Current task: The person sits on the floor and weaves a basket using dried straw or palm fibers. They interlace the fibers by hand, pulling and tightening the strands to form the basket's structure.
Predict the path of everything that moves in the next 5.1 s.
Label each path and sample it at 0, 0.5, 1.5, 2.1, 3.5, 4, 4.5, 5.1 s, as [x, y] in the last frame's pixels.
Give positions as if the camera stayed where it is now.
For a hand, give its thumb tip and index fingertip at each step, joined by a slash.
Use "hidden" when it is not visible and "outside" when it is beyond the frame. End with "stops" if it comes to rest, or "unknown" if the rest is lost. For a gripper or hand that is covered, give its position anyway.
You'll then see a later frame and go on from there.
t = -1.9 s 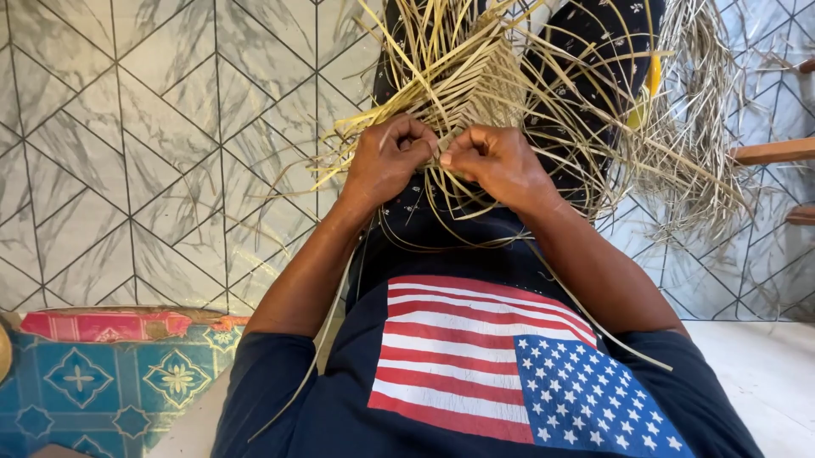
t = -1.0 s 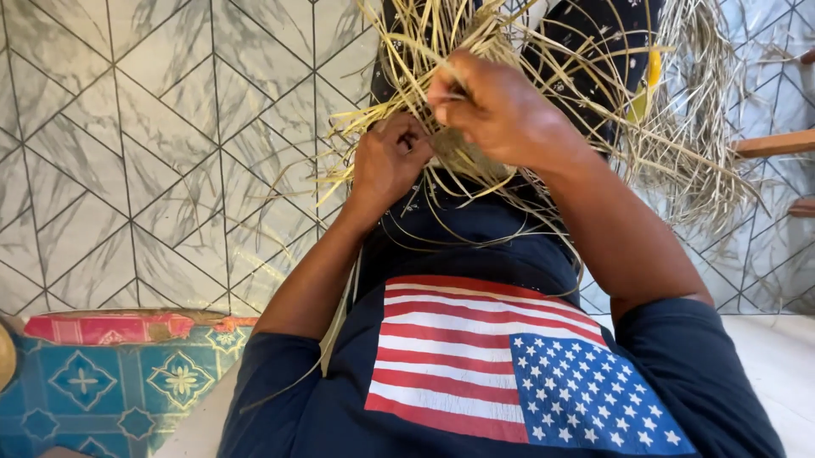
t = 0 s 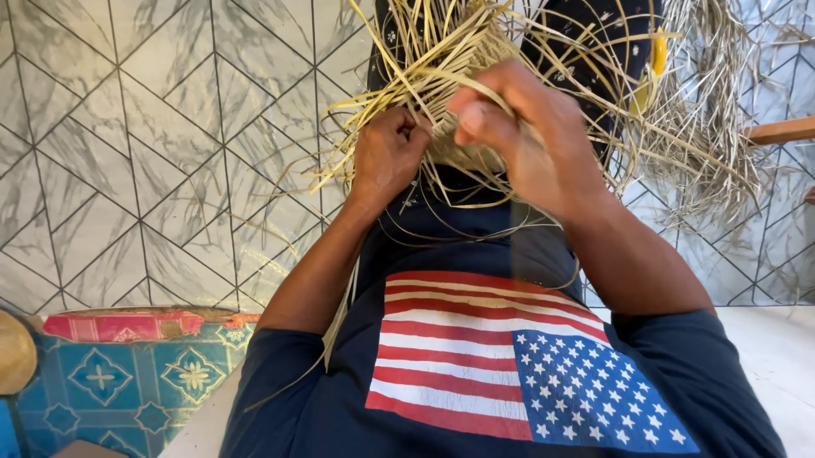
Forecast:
partly woven straw basket: [469, 92] [473, 84] [479, 74] [478, 93] [473, 99] [481, 86] [457, 103] [445, 105]
left hand: [427, 127]/[418, 131] [438, 129]/[431, 135] [431, 123]/[427, 128] [442, 123]/[441, 129] [428, 128]/[425, 132] [448, 120]/[441, 109] outside [406, 150]/[401, 142]
right hand: [458, 118]/[453, 115] [441, 135]/[459, 147] [445, 124]/[462, 134] [463, 142]/[473, 140] [645, 93]/[669, 44] [447, 194]/[450, 167] [443, 163]/[453, 163] [449, 118]/[445, 114]

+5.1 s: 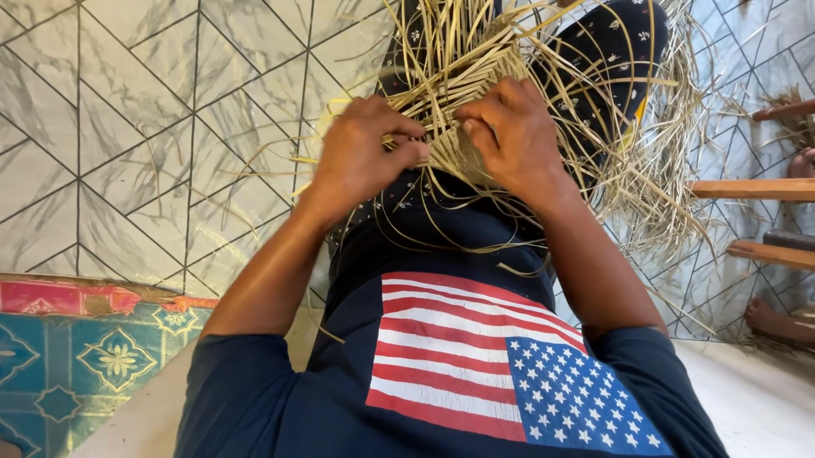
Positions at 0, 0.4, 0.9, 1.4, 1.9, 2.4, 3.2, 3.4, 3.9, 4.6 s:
partly woven straw basket: [469, 107] [471, 112] [468, 114] [473, 115] [476, 112] [495, 112] [483, 104] [484, 104] [484, 102] [491, 99]
left hand: [424, 143]/[419, 135] [418, 136]/[421, 139] [422, 130]/[415, 120] [422, 119]/[396, 102] [440, 131]/[431, 135] [452, 131]/[447, 115] [395, 141]/[391, 100] [441, 142]/[444, 128] [426, 141]/[424, 138] [447, 140]/[453, 131]
right hand: [469, 120]/[465, 116] [462, 118]/[452, 120] [454, 116]/[447, 122] [447, 127]/[455, 122] [455, 127]/[468, 123] [339, 192]/[341, 176] [500, 108]/[495, 105] [485, 116]/[482, 112] [467, 134]/[476, 127] [460, 154]/[479, 165]

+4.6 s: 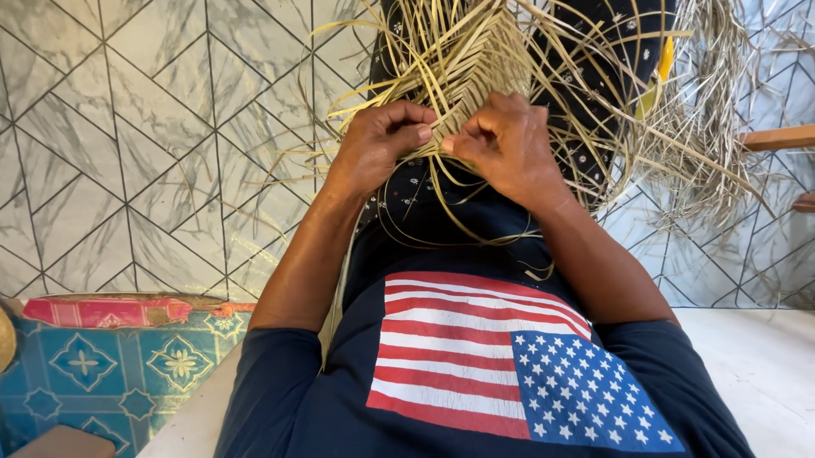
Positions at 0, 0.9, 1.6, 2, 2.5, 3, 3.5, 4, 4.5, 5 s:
left hand: [434, 132]/[439, 121] [430, 129]/[435, 122] [419, 153]/[422, 139] [418, 143]/[419, 139] [417, 141]/[414, 140] [417, 136]/[412, 136] [408, 126]/[410, 126] [411, 135]/[413, 132] [428, 138]/[428, 140] [431, 130]/[425, 133]
right hand: [452, 144]/[474, 153] [443, 140]/[462, 145] [451, 128]/[451, 137] [441, 140]/[449, 144] [421, 114]/[422, 114] [400, 113]/[415, 116] [428, 155]/[433, 159] [406, 70]/[414, 86] [451, 149]/[454, 150] [448, 147]/[454, 153]

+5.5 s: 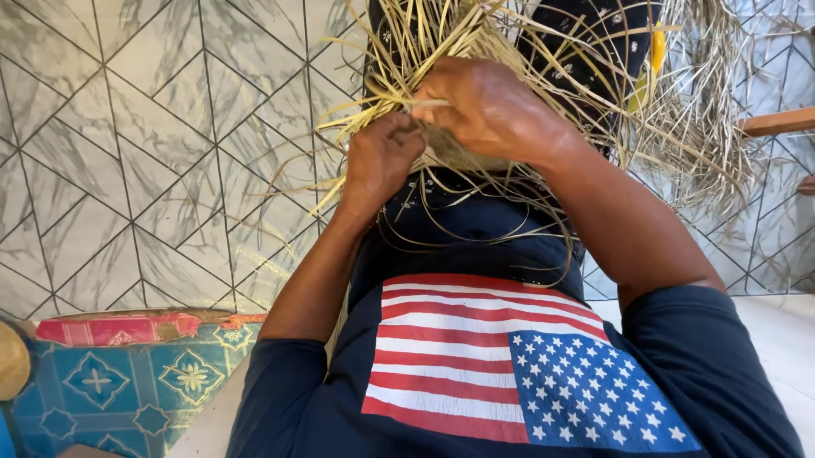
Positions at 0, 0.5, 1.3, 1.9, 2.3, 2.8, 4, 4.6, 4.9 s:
left hand: [422, 134]/[416, 139] [421, 135]/[420, 138] [424, 126]/[418, 130] [438, 129]/[428, 126] [430, 127]/[416, 135] [422, 131]/[420, 134] [433, 119]/[435, 125] [445, 129]/[429, 124] [430, 125]/[425, 127]
right hand: [421, 110]/[423, 119] [410, 99]/[416, 97] [458, 116]/[452, 120] [439, 104]/[453, 129] [426, 99]/[437, 84] [413, 93]/[443, 97] [456, 146]/[470, 136] [450, 115]/[467, 135] [442, 111]/[472, 114]

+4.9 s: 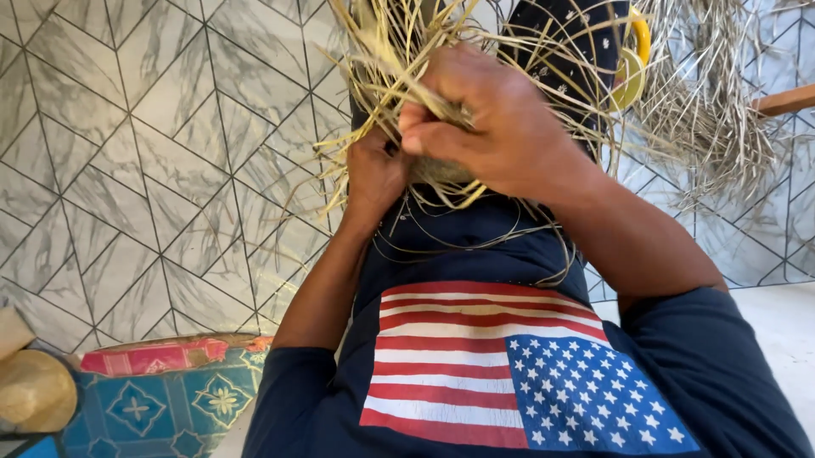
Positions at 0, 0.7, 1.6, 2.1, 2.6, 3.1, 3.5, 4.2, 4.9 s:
partly woven straw basket: [443, 107] [446, 99] [439, 105] [433, 111] [428, 119] [421, 124] [420, 131] [427, 124] [445, 114]
left hand: [413, 143]/[409, 145] [423, 130]/[418, 138] [398, 103]/[394, 102] unknown
right hand: [409, 130]/[437, 130] [436, 147]/[439, 144] [442, 170]/[431, 149] [451, 174]/[439, 158] unknown

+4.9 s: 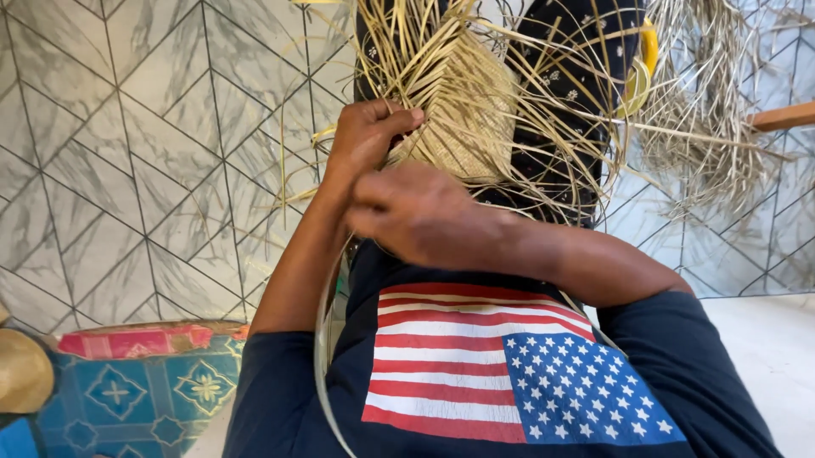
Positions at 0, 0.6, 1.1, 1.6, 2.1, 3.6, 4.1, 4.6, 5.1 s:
left hand: [421, 113]/[412, 131] [437, 122]/[418, 142] [432, 128]/[416, 139] [414, 156]/[407, 162] [405, 145]/[403, 148] [422, 149]/[419, 147] [426, 148]/[424, 143] [421, 156]/[420, 150] [411, 169]/[410, 158]
right hand: [357, 215]/[361, 216] [325, 257]/[324, 261] [326, 253]/[327, 256] [447, 130]/[463, 131] [451, 117]/[462, 122] [438, 143]/[453, 157] [434, 161]/[449, 162] [435, 155]/[448, 155] [446, 160]/[457, 165]

